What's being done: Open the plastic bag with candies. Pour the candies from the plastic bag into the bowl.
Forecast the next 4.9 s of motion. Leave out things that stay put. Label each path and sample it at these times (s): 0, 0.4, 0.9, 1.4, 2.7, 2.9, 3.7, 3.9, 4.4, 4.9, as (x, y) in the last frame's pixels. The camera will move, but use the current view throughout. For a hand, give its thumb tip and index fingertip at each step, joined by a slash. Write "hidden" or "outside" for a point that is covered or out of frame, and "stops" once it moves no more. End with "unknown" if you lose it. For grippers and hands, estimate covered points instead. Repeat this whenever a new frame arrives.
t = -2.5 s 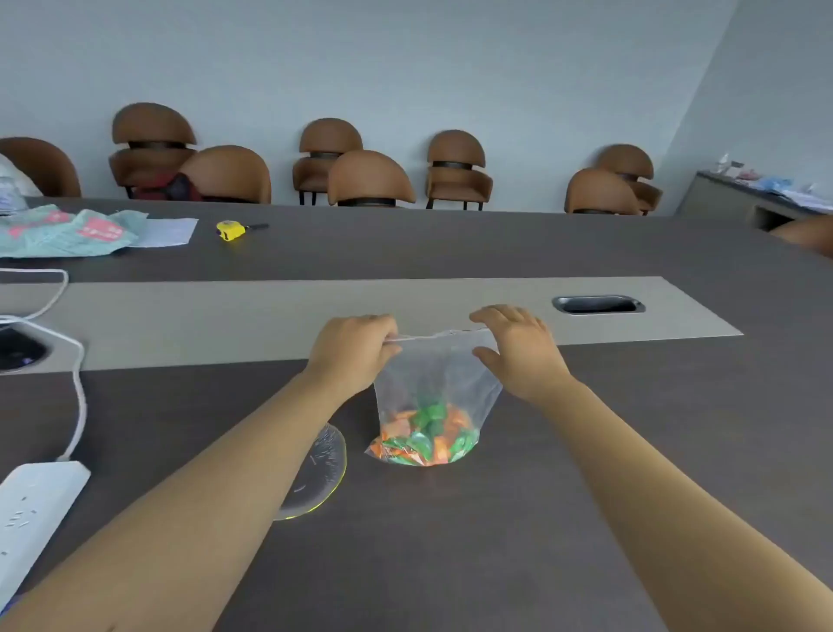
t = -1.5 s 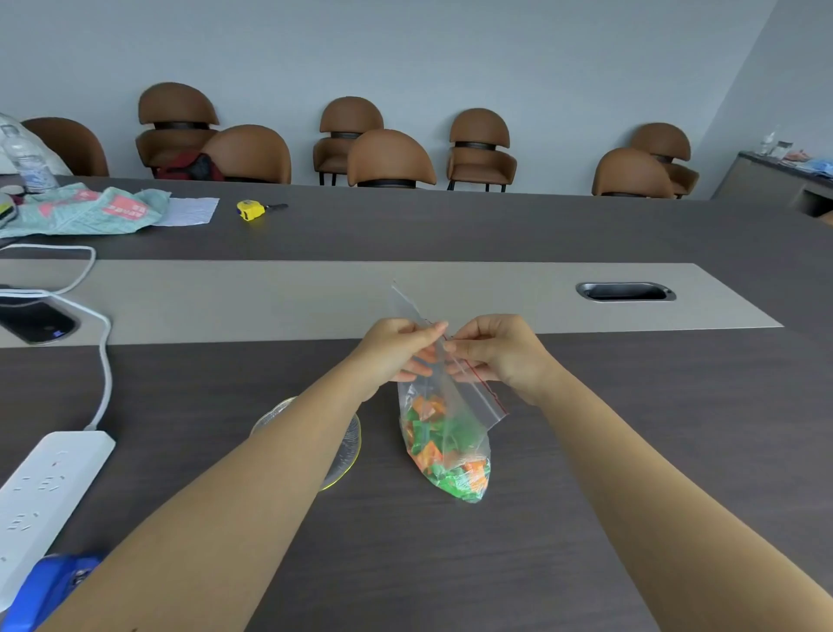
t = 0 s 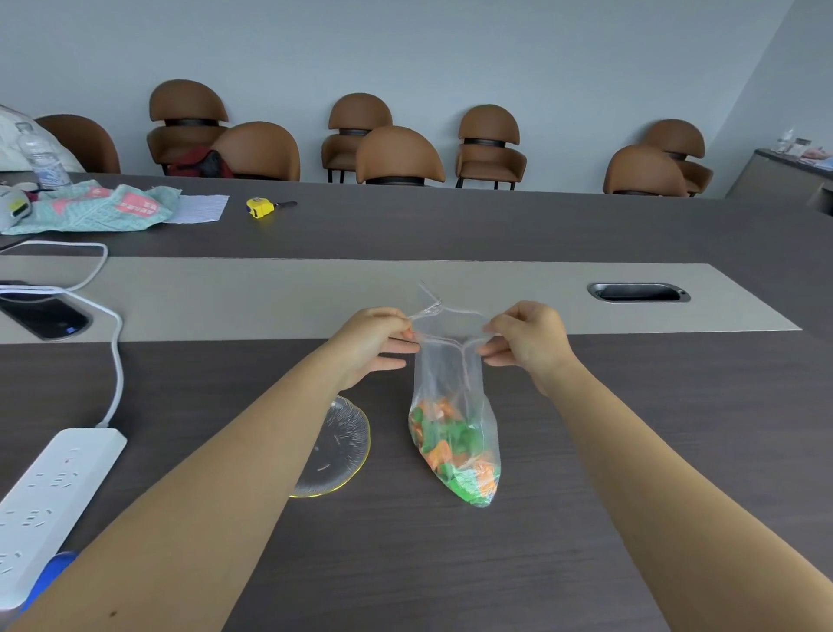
clear plastic zip bag: (452, 401) (422, 380) (425, 387) (429, 412) (310, 489) (315, 489) (314, 486) (313, 483) (303, 467) (293, 447)
pile of orange and green candies: (453, 450) (417, 437) (410, 446) (425, 476) (302, 557) (308, 555) (309, 557) (310, 546) (297, 512) (295, 477)
left hand: (407, 322)/(411, 331) (345, 293)/(348, 303) (442, 378)/(424, 332) (395, 336)/(404, 338) (268, 449)/(266, 466) (282, 451)/(288, 462) (283, 534)/(258, 548) (280, 516)/(271, 532) (274, 480)/(299, 481) (269, 493)/(286, 477)
right hand: (492, 325)/(490, 329) (511, 314)/(506, 316) (474, 323)/(477, 334) (484, 353)/(498, 345) (349, 411)/(345, 430) (344, 487)/(351, 467) (348, 543)/(337, 512) (343, 515)/(343, 499) (330, 457)/(319, 468) (333, 473)/(339, 475)

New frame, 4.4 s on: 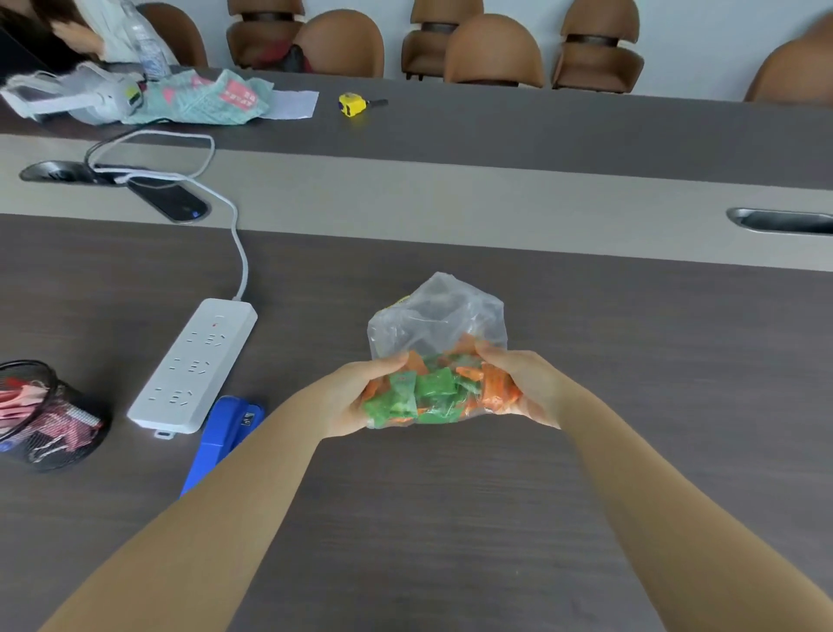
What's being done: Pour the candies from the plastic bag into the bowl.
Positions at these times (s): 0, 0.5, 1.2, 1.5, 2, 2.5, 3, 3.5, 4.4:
clear plastic zip bag: (437, 352) (428, 332) (434, 329) (441, 323) (436, 312) (432, 312) (431, 325) (432, 308) (430, 283)
pile of orange and green candies: (436, 390) (436, 361) (436, 354) (446, 351) (436, 347) (428, 344) (429, 356) (429, 340) (423, 342)
left hand: (412, 359)/(429, 365) (407, 370)/(422, 358) (394, 361)/(395, 357) (391, 327)/(393, 329) (388, 288)/(375, 304) (386, 277)/(364, 279) (384, 323)/(377, 320) (393, 285)/(382, 281) (390, 231)/(376, 237)
right hand: (467, 345)/(451, 356) (468, 361)/(467, 365) (499, 339)/(494, 346) (505, 326)/(506, 331) (498, 307)/(499, 299) (497, 300)/(496, 287) (486, 318)/(494, 316) (500, 300)/(491, 282) (487, 251)/(501, 250)

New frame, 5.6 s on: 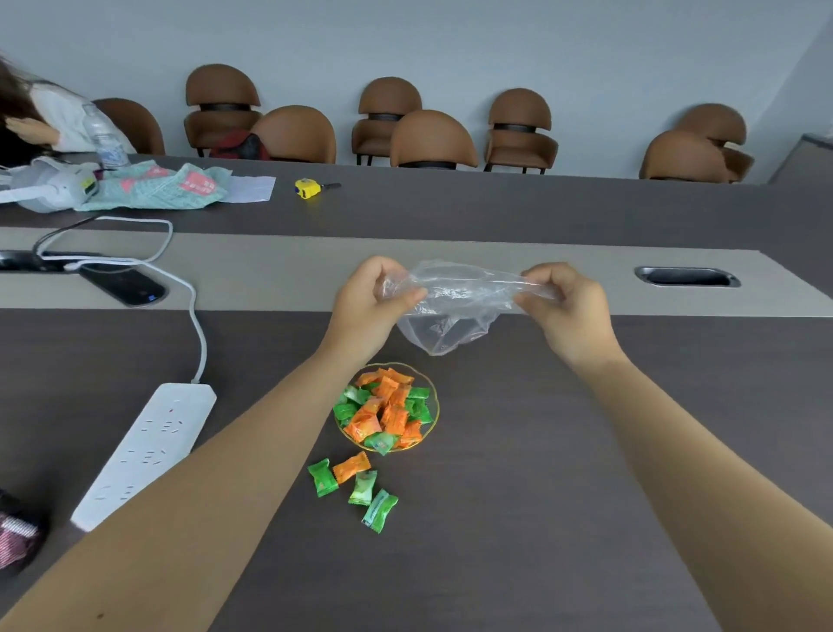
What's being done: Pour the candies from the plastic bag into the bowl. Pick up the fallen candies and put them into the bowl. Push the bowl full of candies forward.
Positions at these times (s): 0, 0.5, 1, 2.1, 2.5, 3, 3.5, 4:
clear plastic zip bag: (453, 302) (546, 451) (555, 439) (567, 445) stops
orange wrapped candy: (351, 466) (351, 466) (351, 466) (354, 471) (349, 474) (337, 409) hidden hidden
green wrapped candy: (323, 477) (323, 477) (323, 477) hidden hidden (330, 418) hidden hidden
pair of green wrapped candies: (371, 499) (371, 499) (371, 499) (404, 494) (424, 438) (417, 398) (413, 387) (415, 387)
left hand: (423, 286)/(413, 278) (540, 531)/(526, 480) (534, 518)/(511, 457) (354, 477)/(358, 452) (354, 472)/(354, 449) (342, 416)/(342, 407) (377, 400)/(370, 357) (369, 435)/(348, 384)
right hand: (518, 290)/(519, 282) (632, 520)/(601, 503) (603, 508)/(592, 462) (404, 506)/(400, 497) (414, 443)/(413, 430) (408, 401)/(407, 387) (411, 399)/(416, 372) (412, 431)/(433, 392)

